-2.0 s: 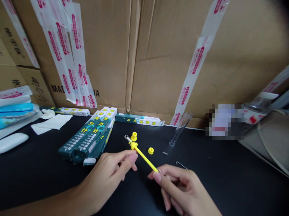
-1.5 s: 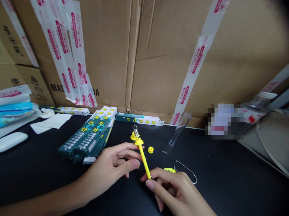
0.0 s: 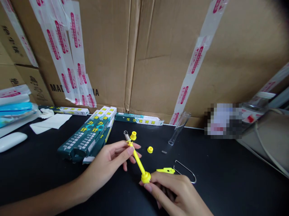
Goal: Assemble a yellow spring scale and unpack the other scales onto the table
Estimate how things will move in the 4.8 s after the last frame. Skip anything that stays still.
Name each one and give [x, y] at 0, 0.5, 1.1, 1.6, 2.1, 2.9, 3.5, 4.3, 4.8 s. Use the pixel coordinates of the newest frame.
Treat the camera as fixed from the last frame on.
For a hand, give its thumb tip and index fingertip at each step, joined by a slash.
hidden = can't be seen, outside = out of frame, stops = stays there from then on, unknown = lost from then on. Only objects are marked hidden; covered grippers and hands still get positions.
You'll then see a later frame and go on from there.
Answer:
yellow rod with spring and hook: [139, 163] [129, 162] [127, 170] [127, 171] [124, 163] [124, 163] [124, 172] [122, 177] [116, 177]
short yellow stem with wire loop: [169, 171] [169, 171] [167, 170] [154, 178] [150, 186] [158, 181] [154, 173] [160, 156] [154, 166]
left hand: [137, 146]/[140, 149] [134, 141]/[130, 149] [137, 150]/[136, 159] [138, 150]/[139, 153] [133, 141]/[132, 144] [134, 142]/[132, 142] [139, 152]/[136, 148] [138, 155]/[139, 149] [140, 150]/[139, 157]
right hand: [144, 182]/[146, 197] [146, 185]/[153, 203] [169, 175]/[159, 168] [160, 179]/[148, 179] [158, 185]/[147, 181] [158, 183]/[149, 179] [159, 175]/[147, 168] [166, 160]/[156, 154] [160, 167]/[153, 164]

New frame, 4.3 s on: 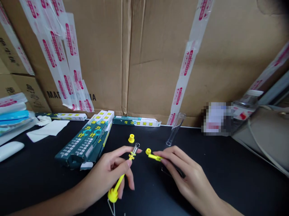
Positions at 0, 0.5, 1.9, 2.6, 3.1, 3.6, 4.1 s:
yellow rod with spring and hook: [120, 181] [114, 181] [125, 187] [121, 175] [125, 173] [127, 175] [126, 172]
short yellow stem with wire loop: [156, 158] [150, 167] [161, 174] [162, 180] [160, 182] [157, 174] [158, 176]
left hand: [136, 158]/[137, 151] [137, 153]/[137, 159] [139, 185]/[145, 180] [136, 172]/[141, 169] [135, 172]/[139, 173] [132, 174]/[136, 175] [133, 172]/[138, 170]
right hand: [163, 161]/[153, 156] [157, 168]/[150, 166] [153, 176]/[156, 178] [154, 180]/[161, 185] [153, 181]/[159, 186] [150, 172]/[154, 180] [151, 174]/[155, 182]

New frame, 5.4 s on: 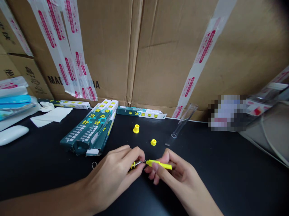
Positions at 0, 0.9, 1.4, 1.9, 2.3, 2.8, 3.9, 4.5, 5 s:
yellow rod with spring and hook: [133, 166] [129, 166] [136, 158] [137, 154] [132, 159] [131, 160] [134, 159] [134, 163] [134, 162]
short yellow stem with wire loop: [159, 164] [162, 162] [169, 162] [169, 162] [171, 161] [168, 161] [165, 166] [164, 165] [161, 166]
left hand: [138, 161]/[141, 166] [140, 163]/[147, 161] [140, 157]/[146, 161] [138, 154]/[146, 159] [146, 154]/[146, 153] [141, 157]/[141, 158] [139, 159]/[144, 162] [140, 161]/[143, 163] [141, 162]/[143, 164]
right hand: [151, 161]/[161, 172] [156, 158]/[161, 167] [162, 158]/[166, 168] [163, 159]/[168, 169] [165, 157]/[168, 167] [163, 156]/[166, 167] [158, 163]/[162, 171] [157, 163]/[161, 172] [153, 166]/[157, 174]

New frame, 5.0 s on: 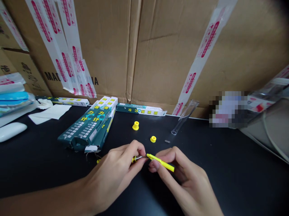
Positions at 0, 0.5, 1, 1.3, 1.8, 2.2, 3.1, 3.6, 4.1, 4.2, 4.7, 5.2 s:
yellow rod with spring and hook: [134, 159] [134, 160] [101, 159] [134, 158] [135, 159] [136, 161] [134, 155] [132, 157] [133, 160] [134, 161] [134, 161] [133, 156]
short yellow stem with wire loop: [161, 163] [157, 166] [156, 167] [163, 155] [160, 156] [159, 155] [162, 149] [160, 152] [160, 152] [160, 152] [160, 152] [163, 148]
left hand: [140, 159]/[142, 160] [139, 158]/[142, 158] [138, 156]/[138, 162] [142, 156]/[141, 154] [144, 159]/[144, 151] [146, 162]/[147, 155] [145, 155]/[149, 156] [146, 158]/[146, 151] [146, 160]/[148, 155] [147, 160]/[150, 156] [149, 161]/[150, 159] [146, 156]/[150, 155]
right hand: [153, 163]/[157, 170] [152, 169]/[155, 176] [149, 165]/[157, 177] [155, 153]/[160, 162] [152, 155]/[156, 157] [149, 161]/[156, 160] [156, 148]/[158, 153] [153, 152]/[156, 155] [153, 152]/[155, 157] [153, 152]/[154, 157] [152, 154]/[156, 159] [157, 148]/[161, 155]

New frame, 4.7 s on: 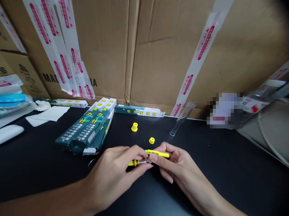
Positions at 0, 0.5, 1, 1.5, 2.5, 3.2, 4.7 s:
yellow rod with spring and hook: [132, 163] [131, 158] [134, 157] [134, 158] [133, 160] [137, 161] [131, 167]
short yellow stem with wire loop: [158, 154] [161, 149] [163, 150] [163, 151] [157, 166] [157, 160] [157, 161]
left hand: [147, 163]/[148, 161] [145, 158]/[148, 157] [145, 157]/[145, 157] [143, 158]/[144, 159] [138, 159]/[141, 160] [143, 159]/[146, 154] [152, 166]/[146, 162]
right hand: [150, 156]/[154, 161] [155, 150]/[159, 157] [157, 149]/[160, 157] [157, 149]/[161, 157] [148, 166]/[156, 176] [152, 160]/[147, 154] [152, 156]/[147, 169]

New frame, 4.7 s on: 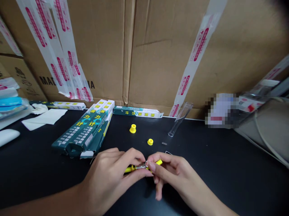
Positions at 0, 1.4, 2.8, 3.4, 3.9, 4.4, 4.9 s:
yellow rod with spring and hook: [129, 170] [134, 166] [133, 163] [130, 165] [130, 170] [132, 171] [133, 173]
short yellow stem with wire loop: [155, 164] [155, 164] [152, 168] [156, 157] [149, 164] [148, 165] [149, 167]
left hand: [151, 168]/[144, 165] [141, 162]/[149, 165] [139, 161]/[143, 163] [135, 161]/[140, 165] [134, 166]/[141, 172] [134, 166]/[140, 174] [135, 169]/[141, 177]
right hand: [150, 158]/[145, 172] [147, 162]/[144, 164] [146, 166]/[141, 162] [154, 158]/[151, 151] [152, 160]/[146, 164] [152, 160]/[146, 164] [149, 158]/[144, 170]

